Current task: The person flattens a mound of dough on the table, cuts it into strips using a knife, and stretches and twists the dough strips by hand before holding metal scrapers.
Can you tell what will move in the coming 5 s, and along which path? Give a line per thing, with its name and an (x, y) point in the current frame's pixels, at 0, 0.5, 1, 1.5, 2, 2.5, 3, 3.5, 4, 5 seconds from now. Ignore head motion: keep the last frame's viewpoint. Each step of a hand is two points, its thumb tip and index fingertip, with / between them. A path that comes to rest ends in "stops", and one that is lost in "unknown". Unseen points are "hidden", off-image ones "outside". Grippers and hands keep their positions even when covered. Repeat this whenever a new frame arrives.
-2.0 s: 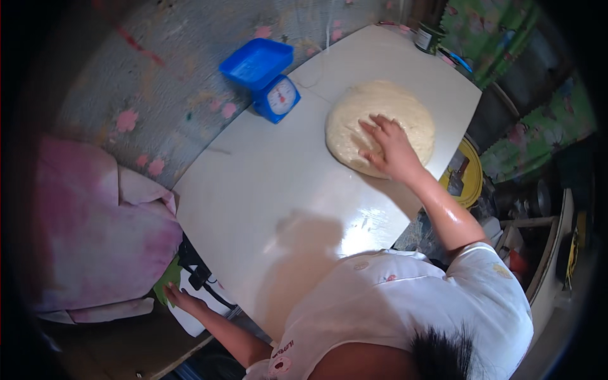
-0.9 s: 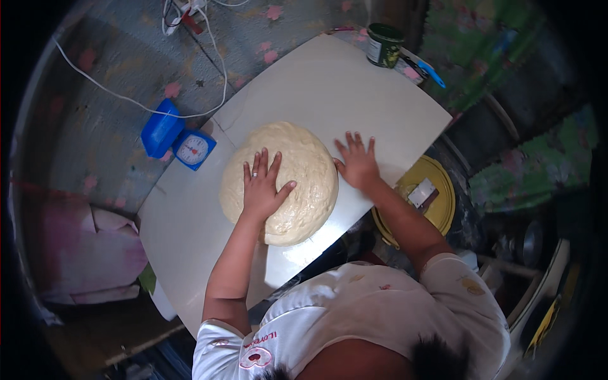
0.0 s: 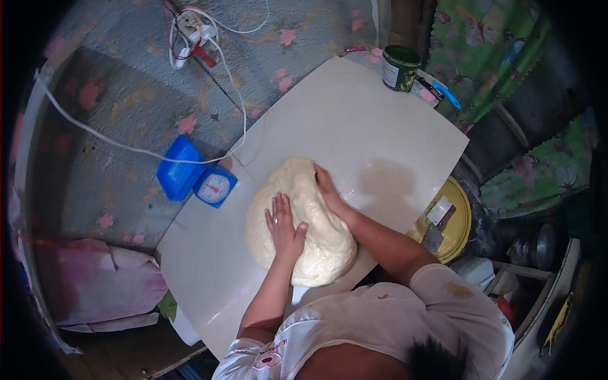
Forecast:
large mass of pale dough: (302, 222) (316, 207) (322, 206) (321, 202) (317, 204) (313, 209) (313, 205) (319, 208) (316, 208) (315, 199)
left hand: (307, 222)/(285, 197) (382, 190)/(358, 159) (344, 183)/(326, 158) (310, 192)/(289, 173) (289, 203)/(261, 198) (298, 244)/(271, 235) (370, 229)/(344, 206) (278, 197)/(259, 191) (285, 186)/(270, 175) (329, 229)/(303, 210)
right hand: (311, 180)/(310, 163) (365, 154)/(362, 136) (327, 172)/(320, 142) (334, 169)/(324, 147) (320, 169)/(312, 147) (328, 228)/(310, 204) (339, 223)/(325, 196) (313, 168)/(305, 151) (284, 178)/(276, 163) (369, 174)/(357, 152)

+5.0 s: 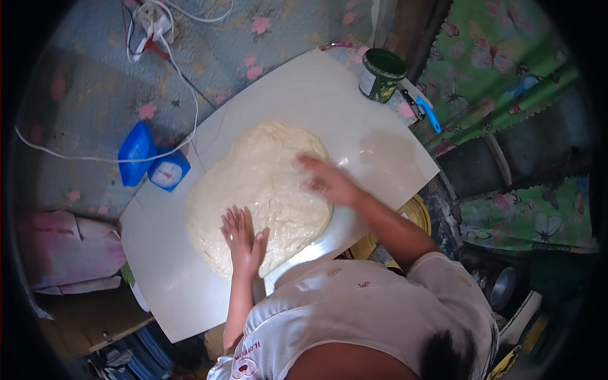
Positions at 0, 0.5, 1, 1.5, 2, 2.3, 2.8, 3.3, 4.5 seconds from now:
black-handled knife: hidden (412, 92) (435, 97) (238, 251) (297, 225) (389, 182) (260, 250) (325, 205) (274, 208)
left hand: (264, 233)/(242, 210) (285, 233)/(263, 210) unknown
right hand: (312, 187)/(305, 161) (409, 105)/(411, 93) (436, 128)/(432, 123) (271, 239)/(249, 237) (331, 210)/(302, 218) (422, 183)/(402, 178) (293, 230)/(264, 239) (362, 189)/(333, 199) (305, 191)/(278, 203)

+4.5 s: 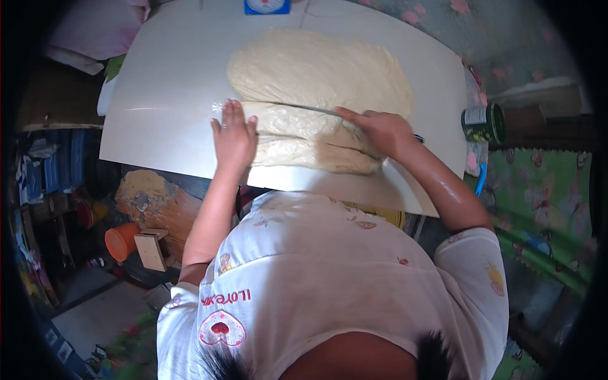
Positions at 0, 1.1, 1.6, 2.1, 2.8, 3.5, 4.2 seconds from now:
black-handled knife: (333, 113) (268, 105) (424, 163) (409, 150) (449, 186) (278, 75) (443, 162)
left hand: (252, 120)/(234, 103) (252, 142)/(237, 137) (235, 140)/(223, 130) (318, 153)/(319, 125) (308, 152)/(308, 122) (266, 80)/(246, 61) (259, 94)/(248, 75)
right hand: (371, 128)/(341, 113) (307, 112)/(274, 102) (446, 185)/(436, 169) (430, 168)/(423, 154) (459, 208)/(457, 187) (294, 84)/(268, 81) (454, 184)/(450, 165)

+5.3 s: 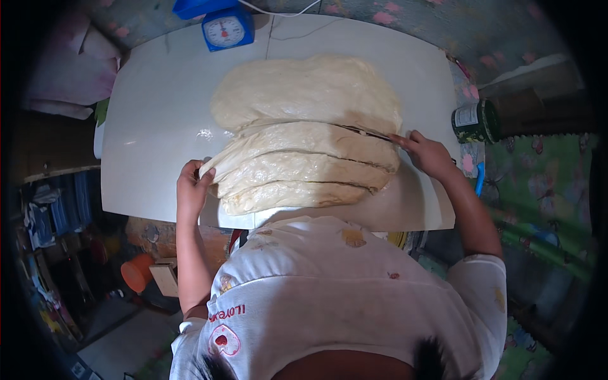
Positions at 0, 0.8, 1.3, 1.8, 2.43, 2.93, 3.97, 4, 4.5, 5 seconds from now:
black-handled knife: (385, 137) (262, 125) (402, 145) (401, 145) (357, 131) (407, 115) (427, 130) (425, 129) (250, 104) (370, 99)
long strip of dough: hidden hidden hidden hidden hidden hidden (311, 113) (310, 112) (286, 117) (299, 112)
left hand: (212, 171)/(207, 164) (243, 188)/(236, 181) (197, 168)/(185, 145) (329, 166)/(328, 147) (320, 172)/(311, 145) (278, 128)/(269, 105) (232, 117)/(219, 108) (233, 117)/(219, 111) (245, 134)/(233, 126) (205, 151)/(197, 144)
right hand: (412, 150)/(388, 136) (298, 122)/(270, 121) (426, 160)/(410, 145) (430, 166)/(416, 149) (397, 145)/(376, 131) (429, 147)/(420, 121) (450, 146)/(436, 128) (449, 146)/(436, 127) (285, 96)/(253, 103) (405, 107)/(384, 96)

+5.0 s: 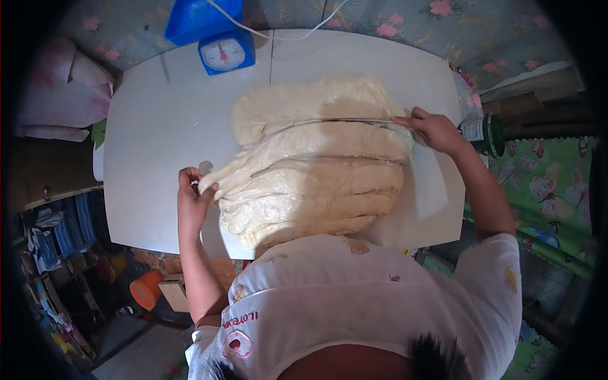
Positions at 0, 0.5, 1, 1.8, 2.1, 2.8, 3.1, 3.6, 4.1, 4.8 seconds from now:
large mass of pale dough: (317, 161) (317, 161) (319, 164) (316, 160) (312, 159) (316, 163) (324, 171) (326, 170) (333, 179) (321, 176)
black-handled knife: (378, 121) (300, 127) (374, 117) (326, 121) (339, 121) (336, 124) (381, 126) (428, 126) (390, 132) (445, 159)
long strip of dough: (309, 141) (313, 143) (306, 146) (314, 140) (322, 141) (331, 143) (329, 146) (346, 141) (353, 155) (348, 145)
left hand: (214, 184)/(205, 177) (272, 177)/(254, 165) (199, 205)/(196, 200) (252, 115)/(247, 105) (235, 107)/(234, 94) (303, 171)/(287, 159) (251, 184)/(243, 177) (332, 159)/(313, 129) (317, 181)/(304, 166) (313, 152)/(307, 128)
right hand: (414, 128)/(392, 118) (340, 123)/(306, 121) (398, 121)/(376, 114) (347, 115)/(317, 111) (356, 118)/(330, 115) (356, 125)/(330, 116) (398, 130)/(377, 123) (441, 147)/(432, 127) (400, 139)/(379, 130) (450, 182)/(449, 164)

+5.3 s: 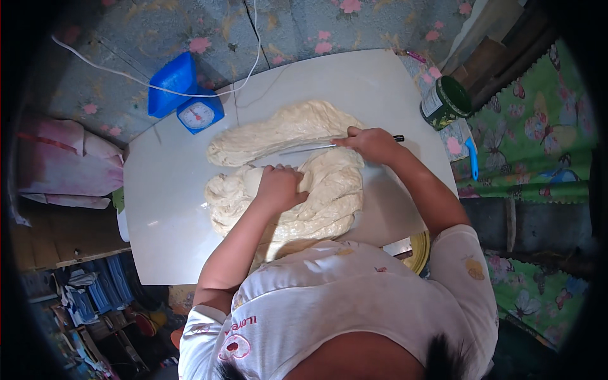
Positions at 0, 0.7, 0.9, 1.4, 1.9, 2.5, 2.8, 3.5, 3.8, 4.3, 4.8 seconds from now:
large mass of pale dough: (291, 196) (286, 210) stops
black-handled knife: (331, 146) (394, 139) (394, 139) (394, 139) (394, 139) (394, 139) (394, 139) (394, 139) (393, 133) (407, 150) (415, 162)
long strip of dough: (312, 171) (292, 163) (295, 173) (346, 100) (338, 61) (307, 112) (267, 102) (296, 99) stops
left hand: (304, 196)/(295, 180) (287, 173)/(277, 169) (286, 187)/(277, 178) (288, 188)/(282, 153) (260, 130)/(236, 101) (258, 188)/(233, 165) (250, 178)/(229, 157) (220, 143)/(207, 128) (216, 153)/(204, 156) (222, 139)/(209, 153) (218, 172)/(208, 164)
right hand: (361, 146)/(340, 140) (359, 161)/(349, 128) (312, 178)/(295, 155) (397, 48)/(395, 15) (417, 17)/(422, 9) (275, 152)/(250, 141) (256, 114)/(239, 101) (327, 111)/(325, 83) (410, 157)/(415, 139) (423, 165)/(426, 151) (430, 180)/(429, 170)

